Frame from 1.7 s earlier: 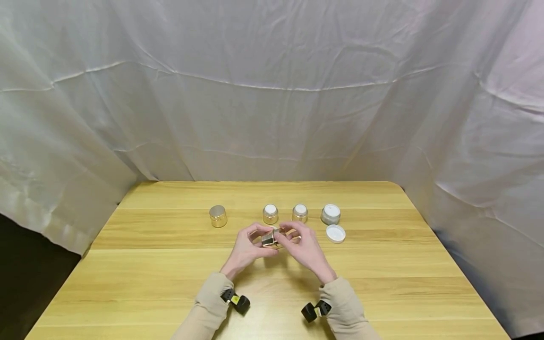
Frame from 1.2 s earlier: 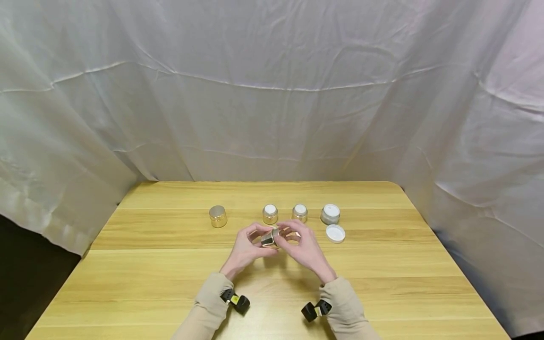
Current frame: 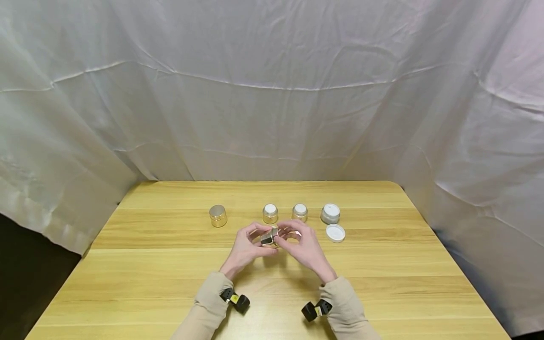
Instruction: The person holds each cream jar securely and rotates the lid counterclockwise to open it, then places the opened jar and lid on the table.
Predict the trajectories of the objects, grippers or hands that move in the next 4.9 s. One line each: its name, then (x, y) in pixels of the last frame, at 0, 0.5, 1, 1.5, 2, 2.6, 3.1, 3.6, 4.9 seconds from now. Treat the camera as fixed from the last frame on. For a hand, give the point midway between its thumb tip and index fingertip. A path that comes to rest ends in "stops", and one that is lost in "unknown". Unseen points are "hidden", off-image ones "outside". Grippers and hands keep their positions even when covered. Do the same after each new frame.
small gold cream jar: (267, 240) (266, 240) (265, 240) (265, 239) (265, 238) (264, 237) (262, 234) (261, 229) (242, 215)
gold jar lid with white lining: (275, 235) (274, 236) (275, 235) (274, 235) (273, 235) (273, 233) (275, 231) (276, 230) (255, 244)
left hand: (275, 241) (275, 241) (275, 241) (274, 240) (274, 240) (273, 240) (268, 237) (263, 232) (246, 215)
right hand: (278, 232) (277, 231) (277, 231) (276, 231) (276, 233) (275, 234) (277, 231) (275, 230) (257, 244)

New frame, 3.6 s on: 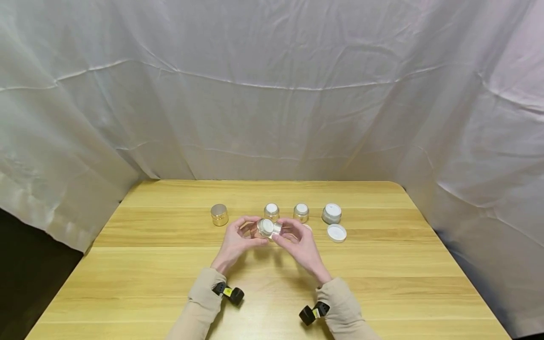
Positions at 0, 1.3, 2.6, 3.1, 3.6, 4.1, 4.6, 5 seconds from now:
small gold cream jar: (263, 229) (244, 214) (237, 210) stops
gold jar lid with white lining: (277, 230) (257, 243) (238, 235) stops
left hand: (265, 231) (247, 215) (240, 209) (240, 208) (239, 211) (240, 211) (234, 210) (226, 205)
right hand: (277, 230) (258, 243) (237, 236) (238, 232) stops

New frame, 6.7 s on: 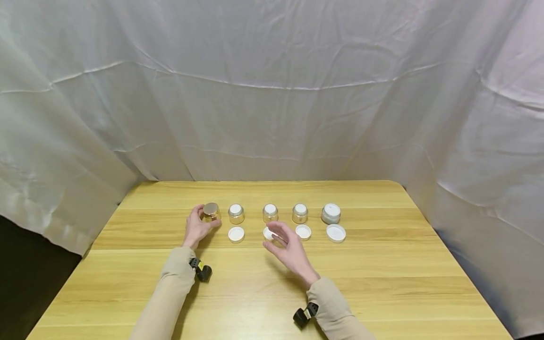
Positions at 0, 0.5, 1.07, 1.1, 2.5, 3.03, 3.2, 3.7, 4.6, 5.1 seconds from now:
small gold cream jar: (212, 216) (211, 218) (214, 217) (215, 217) (258, 239) stops
gold jar lid: (211, 209) (209, 210) (211, 209) (212, 209) (265, 233) (267, 236) stops
left hand: (213, 214) (212, 215) (216, 216) (216, 216) (266, 241) stops

